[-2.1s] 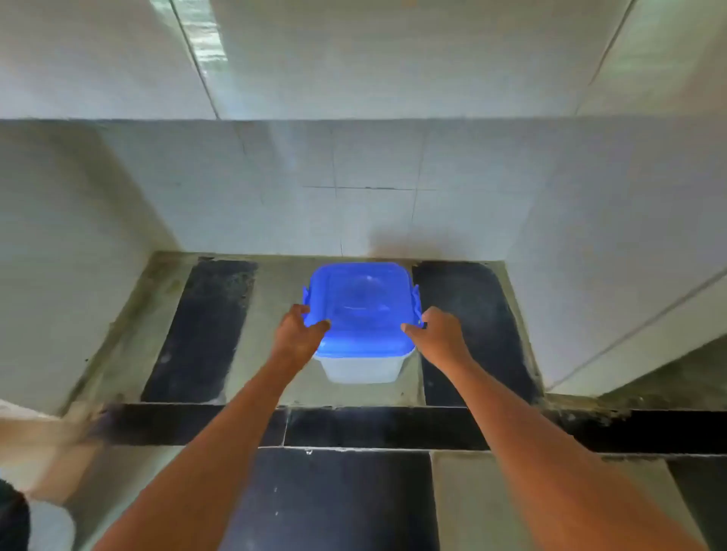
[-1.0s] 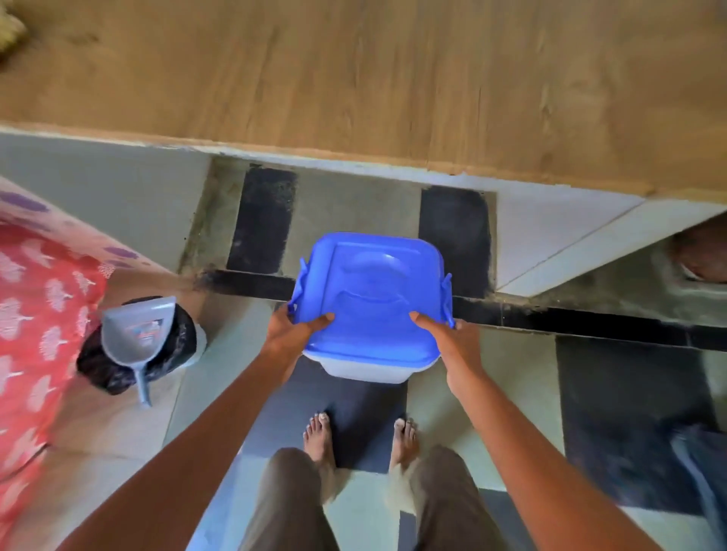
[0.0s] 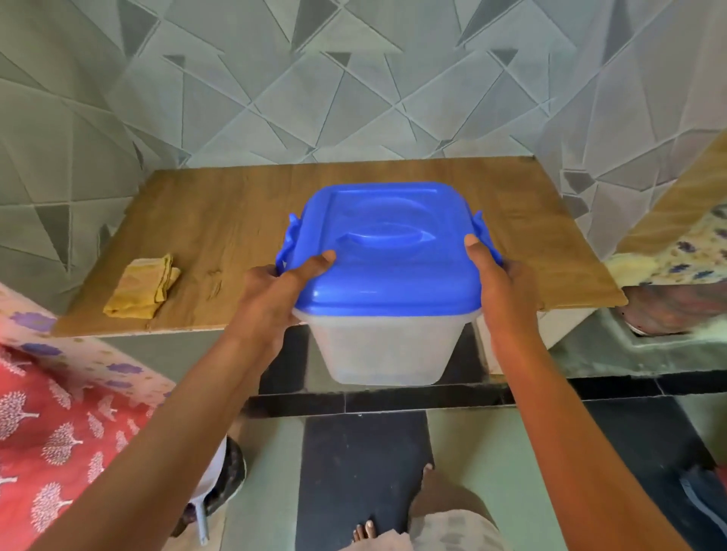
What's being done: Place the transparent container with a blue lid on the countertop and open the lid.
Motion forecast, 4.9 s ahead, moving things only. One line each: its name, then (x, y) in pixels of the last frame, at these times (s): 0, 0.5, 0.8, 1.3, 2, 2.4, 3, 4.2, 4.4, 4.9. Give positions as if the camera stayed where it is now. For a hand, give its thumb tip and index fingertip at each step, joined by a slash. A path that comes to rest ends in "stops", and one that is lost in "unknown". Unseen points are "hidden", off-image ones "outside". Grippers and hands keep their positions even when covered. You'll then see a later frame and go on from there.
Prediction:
transparent plastic container: (387, 309) (388, 202) (384, 172) (378, 166) (378, 167) (378, 167) (378, 167) (378, 167) (378, 167) (376, 159)
blue plastic lid: (387, 242) (388, 145) (382, 120) (377, 119) (380, 120) (380, 120) (380, 120) (373, 99) (378, 90) (490, 44)
left hand: (334, 258)/(327, 266) (352, 154)/(343, 158) (353, 128)/(343, 133) (348, 121)/(322, 126) (358, 102)/(336, 90) (359, 102)/(335, 91) (324, 103)/(326, 122) (315, 84)/(336, 97) (311, 71)/(334, 84) (343, 125)/(333, 105)
right hand: (469, 237)/(462, 254) (447, 135)/(448, 170) (431, 110)/(434, 141) (423, 111)/(426, 125) (430, 99)/(424, 111) (433, 101)/(430, 114) (435, 118)/(425, 126) (418, 82)/(417, 81) (433, 78)/(435, 68) (522, 61)/(526, 53)

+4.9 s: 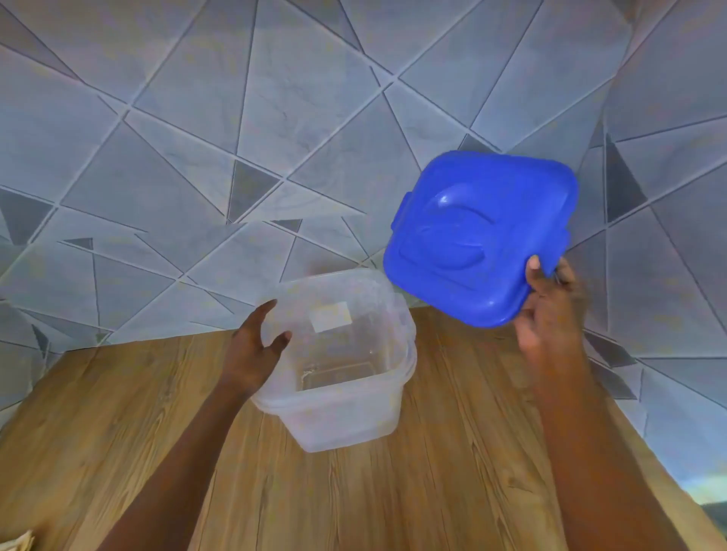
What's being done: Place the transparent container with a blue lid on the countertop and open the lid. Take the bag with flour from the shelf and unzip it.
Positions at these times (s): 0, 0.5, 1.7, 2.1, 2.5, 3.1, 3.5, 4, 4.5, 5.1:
blue plastic lid: (477, 236) (482, 339) (507, 377) stops
left hand: (287, 333)/(273, 304) (287, 333)/(272, 304) (257, 306)/(261, 292) outside unknown
right hand: (526, 260)/(527, 244) (507, 376)/(491, 365) (401, 307)/(398, 297) (127, 177)/(112, 167) outside outside outside outside unknown

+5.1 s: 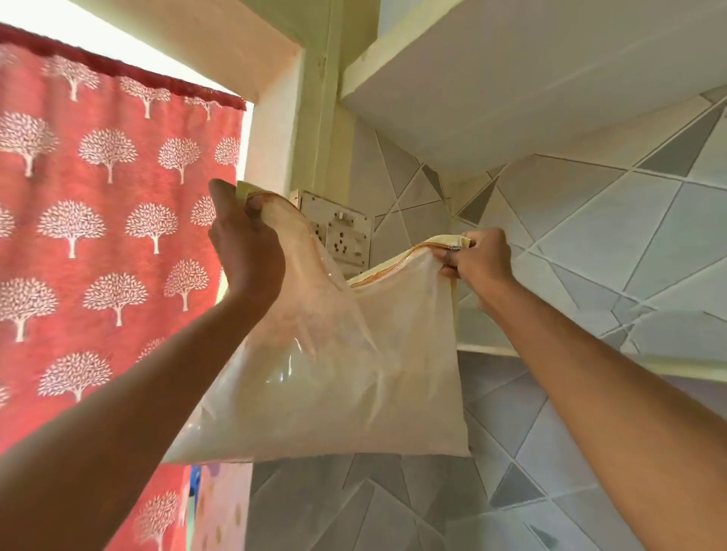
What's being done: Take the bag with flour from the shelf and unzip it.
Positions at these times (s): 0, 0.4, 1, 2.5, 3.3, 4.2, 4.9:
clear zippered flour bag: (341, 358) outside outside outside outside outside outside
left hand: (241, 229)/(251, 201) (286, 382)/(284, 392) outside outside outside outside outside
right hand: (435, 252)/(446, 249) (486, 408)/(504, 413) outside outside outside outside outside

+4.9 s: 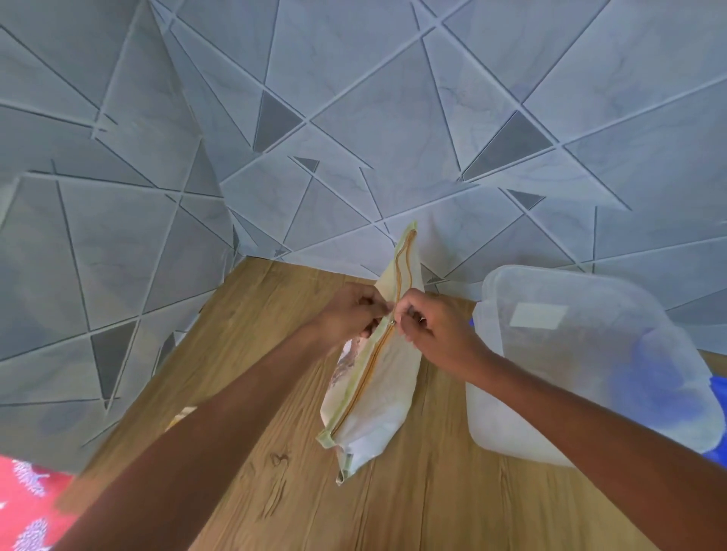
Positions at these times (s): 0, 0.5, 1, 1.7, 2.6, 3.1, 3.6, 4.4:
left hand: (390, 308)/(384, 317) (351, 275)/(347, 292) (346, 338)/(337, 329) (344, 368)/(375, 335) (387, 380)/(359, 385) (361, 442)/(355, 449) (342, 417)/(338, 440) (331, 403)/(329, 413)
right hand: (402, 313)/(400, 322) (357, 404)/(358, 414) (408, 338)/(364, 325) (434, 355)/(430, 356) (452, 339)/(464, 347) (421, 349)/(424, 355) (406, 324)/(400, 330) (369, 357)/(363, 356)

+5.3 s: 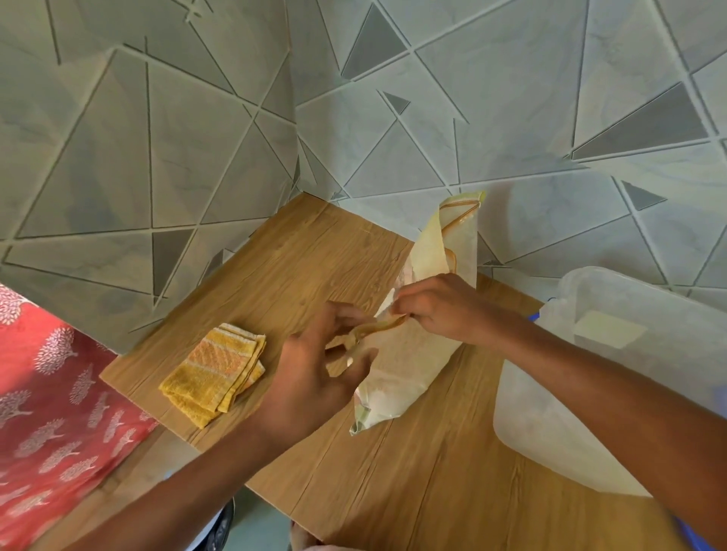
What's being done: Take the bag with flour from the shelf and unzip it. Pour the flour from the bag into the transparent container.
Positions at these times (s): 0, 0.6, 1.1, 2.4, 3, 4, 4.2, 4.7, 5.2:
clear zippered flour bag: (416, 325) (393, 284) (362, 174) (630, 200) (660, 199) (661, 189) (671, 190) (693, 186) (724, 175)
left hand: (374, 350)/(366, 319) (338, 373)/(334, 338) (217, 227)/(229, 224) outside outside outside outside outside outside
right hand: (410, 310)/(391, 313) (417, 222)/(405, 226) (405, 48)/(412, 75) outside outside outside outside outside outside

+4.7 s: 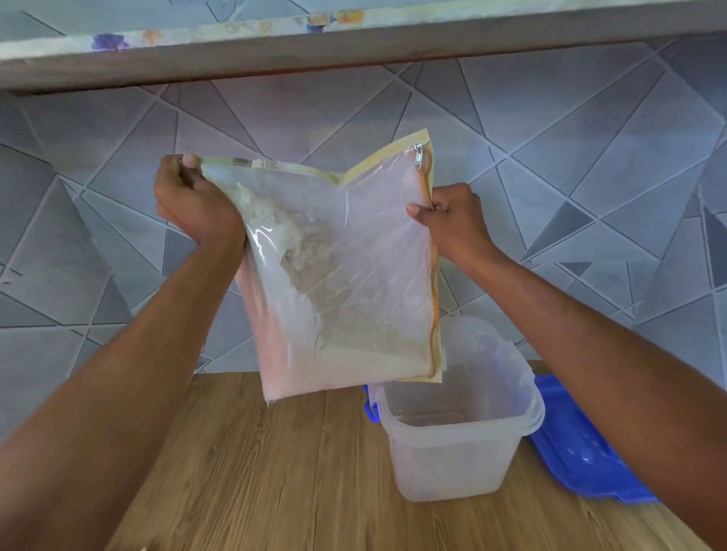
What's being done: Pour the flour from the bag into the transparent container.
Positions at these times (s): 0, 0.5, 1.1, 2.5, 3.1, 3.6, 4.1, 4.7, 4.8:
clear zippered flour bag: (338, 273) (343, 264) (344, 260) (358, 252) (360, 238) (365, 242) stops
left hand: (188, 172)/(203, 176) (200, 153)/(218, 154) (198, 130)/(218, 138) (242, 74)/(260, 98) (235, 66)/(256, 78) (246, 69)/(264, 83) (239, 72)/(258, 91) (244, 84)/(265, 102) (248, 83)/(267, 99)
right hand: (406, 208)/(435, 225) (419, 206)/(454, 220) (424, 212)/(446, 227) (440, 223)/(471, 238) (450, 211)/(484, 226) (450, 215)/(485, 231) (440, 217)/(479, 230) (451, 215)/(478, 230) (446, 218)/(475, 236)

